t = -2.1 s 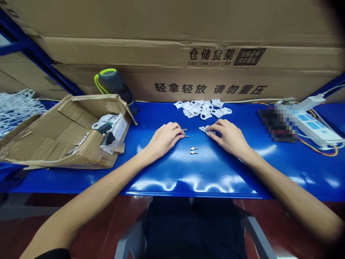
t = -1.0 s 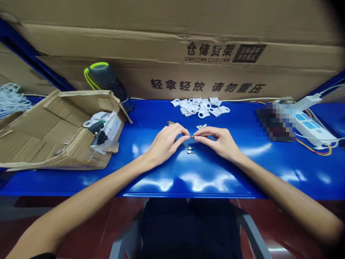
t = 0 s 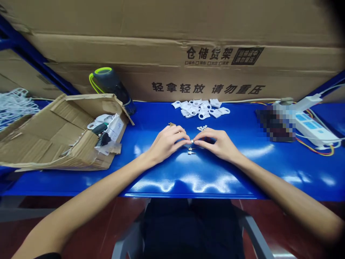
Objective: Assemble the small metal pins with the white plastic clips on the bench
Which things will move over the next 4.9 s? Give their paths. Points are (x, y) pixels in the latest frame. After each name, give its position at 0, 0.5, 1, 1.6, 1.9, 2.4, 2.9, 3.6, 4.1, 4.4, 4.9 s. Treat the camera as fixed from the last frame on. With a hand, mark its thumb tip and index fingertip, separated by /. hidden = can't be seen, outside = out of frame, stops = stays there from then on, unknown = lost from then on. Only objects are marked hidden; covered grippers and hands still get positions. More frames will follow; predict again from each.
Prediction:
small brass pin: (192, 141) (190, 144) (192, 140) (190, 133) (194, 137) (192, 138) (192, 141) (191, 144) stops
small white plastic clip: (192, 141) (190, 144) (191, 140) (197, 135) (197, 137) (192, 138) (191, 141) (190, 144) stops
small brass pin: hidden hidden hidden hidden hidden hidden hidden (180, 133) (181, 133) (186, 136) (190, 138)
left hand: (191, 143)/(189, 142) (188, 143)/(186, 143) (190, 142)/(189, 141) (187, 134)/(187, 136) (192, 138)/(191, 141) (191, 140)/(192, 142) (190, 142)/(189, 142) (176, 131)/(179, 130) (179, 133)/(179, 134) (185, 137)/(185, 137) (187, 139)/(188, 137)
right hand: (195, 142)/(193, 144) (193, 144)/(193, 146) (193, 142)/(192, 142) (198, 137)/(198, 135) (199, 139)/(197, 139) (197, 142)/(191, 141) (194, 142)/(193, 143) (193, 146)/(193, 146) (198, 139)/(195, 140) (195, 140)/(191, 136) (195, 138)/(193, 140)

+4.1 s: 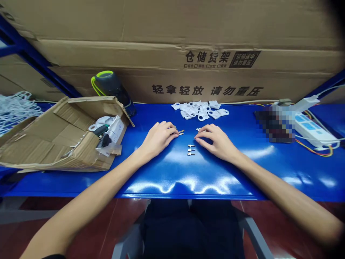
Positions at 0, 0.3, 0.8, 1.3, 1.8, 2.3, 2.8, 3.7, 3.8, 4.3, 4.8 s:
small brass pin: (181, 134) (186, 137) (189, 139) (191, 138) stops
left hand: (178, 135)/(179, 136) (185, 139)/(184, 139) (187, 141)/(188, 139) (187, 140)/(186, 139) (186, 139)/(185, 137) (187, 140)/(187, 139) stops
right hand: (197, 140)/(194, 141) (195, 141)/(190, 137) (194, 139)/(192, 141) (200, 133)/(196, 132) (200, 133)/(198, 132) (195, 137)/(194, 138) (195, 139)/(193, 136) (196, 139)/(195, 139) (196, 139)/(195, 138) (196, 139)/(193, 138) (196, 136)/(194, 135)

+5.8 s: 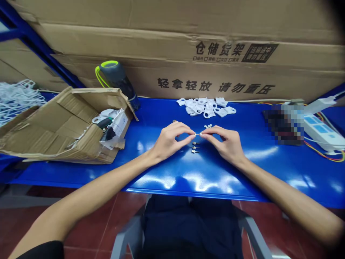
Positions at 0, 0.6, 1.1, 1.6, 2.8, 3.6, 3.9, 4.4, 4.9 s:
small brass pin: (197, 134) (198, 135) (196, 136) (159, 138) stops
small white plastic clip: (201, 134) (198, 135) (196, 136) (158, 136) stops
left hand: (195, 137)/(195, 136) (197, 138)/(197, 136) (194, 137)/(195, 136) (189, 138)/(193, 137) (180, 158)/(182, 146) (180, 157)/(182, 146) (181, 132)/(185, 131) (169, 119)/(175, 117) (153, 115)/(158, 111)
right hand: (203, 135)/(200, 136) (200, 137)/(198, 138) (199, 137)/(198, 138) (199, 138)/(196, 139) (207, 166)/(206, 146) (207, 166)/(207, 147) (214, 129)/(208, 128) (179, 156)/(180, 136) (161, 137)/(159, 120)

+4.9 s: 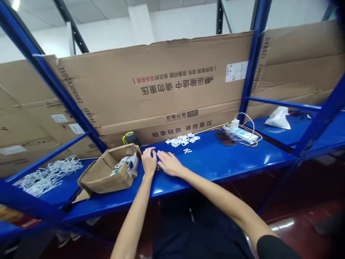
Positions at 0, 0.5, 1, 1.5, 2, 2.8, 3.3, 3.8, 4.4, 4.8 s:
left hand: (154, 151)/(156, 149) (166, 158)/(168, 158) (175, 150)/(176, 152) (179, 150)/(181, 150) stops
right hand: (159, 161)/(157, 153) (187, 152)/(186, 152) (186, 152)/(185, 152) (183, 150)/(182, 151) (185, 153)/(184, 152) (181, 147)/(182, 148) (182, 146)/(183, 149) (182, 148)/(183, 150) stops

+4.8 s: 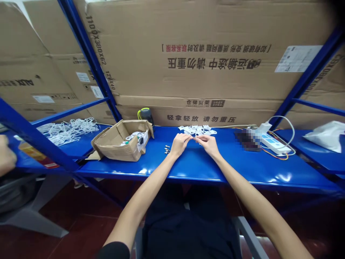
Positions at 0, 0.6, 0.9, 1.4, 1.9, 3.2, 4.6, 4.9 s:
small brass pin: (194, 138) (194, 139) (194, 138) (190, 148) (189, 153) stops
small white plastic clip: (195, 138) (194, 139) (194, 138) (190, 148) (188, 153) stops
left hand: (192, 138)/(192, 138) (192, 138)/(193, 139) (192, 139)/(193, 139) (180, 134)/(181, 133) (180, 143)/(180, 144) (186, 147)/(185, 147) (184, 143)/(184, 145) (185, 143)/(184, 145)
right hand: (194, 139)/(195, 139) (194, 140)/(194, 139) (194, 139)/(194, 140) (190, 147)/(191, 148) (189, 154)/(190, 155) (188, 145)/(188, 146) (192, 142)/(191, 143) (192, 142)/(190, 143)

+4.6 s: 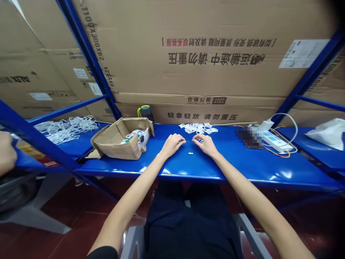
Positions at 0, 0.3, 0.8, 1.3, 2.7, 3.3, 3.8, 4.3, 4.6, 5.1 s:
small brass pin: (186, 142) (187, 141) (188, 142) (188, 142) (188, 141) (188, 144) (190, 148) (190, 148) (191, 151) (191, 151)
small white plastic clip: (193, 140) (192, 140) (190, 141) (191, 142) (189, 141) (188, 144) (189, 148) (190, 148) (191, 151) (191, 151)
left hand: (185, 141)/(185, 143) (186, 141)/(185, 143) (187, 142)/(186, 143) (187, 142)/(185, 142) (187, 142)/(185, 142) (188, 145)/(187, 145) (190, 154)/(190, 153) stops
right hand: (193, 140)/(192, 141) (192, 140)/(191, 141) (190, 142)/(190, 142) (190, 143)/(188, 141) (191, 142)/(190, 143) (189, 145)/(189, 147) (191, 147)/(190, 148) (193, 147)/(191, 148) (192, 153)/(193, 152) (193, 151)/(194, 153)

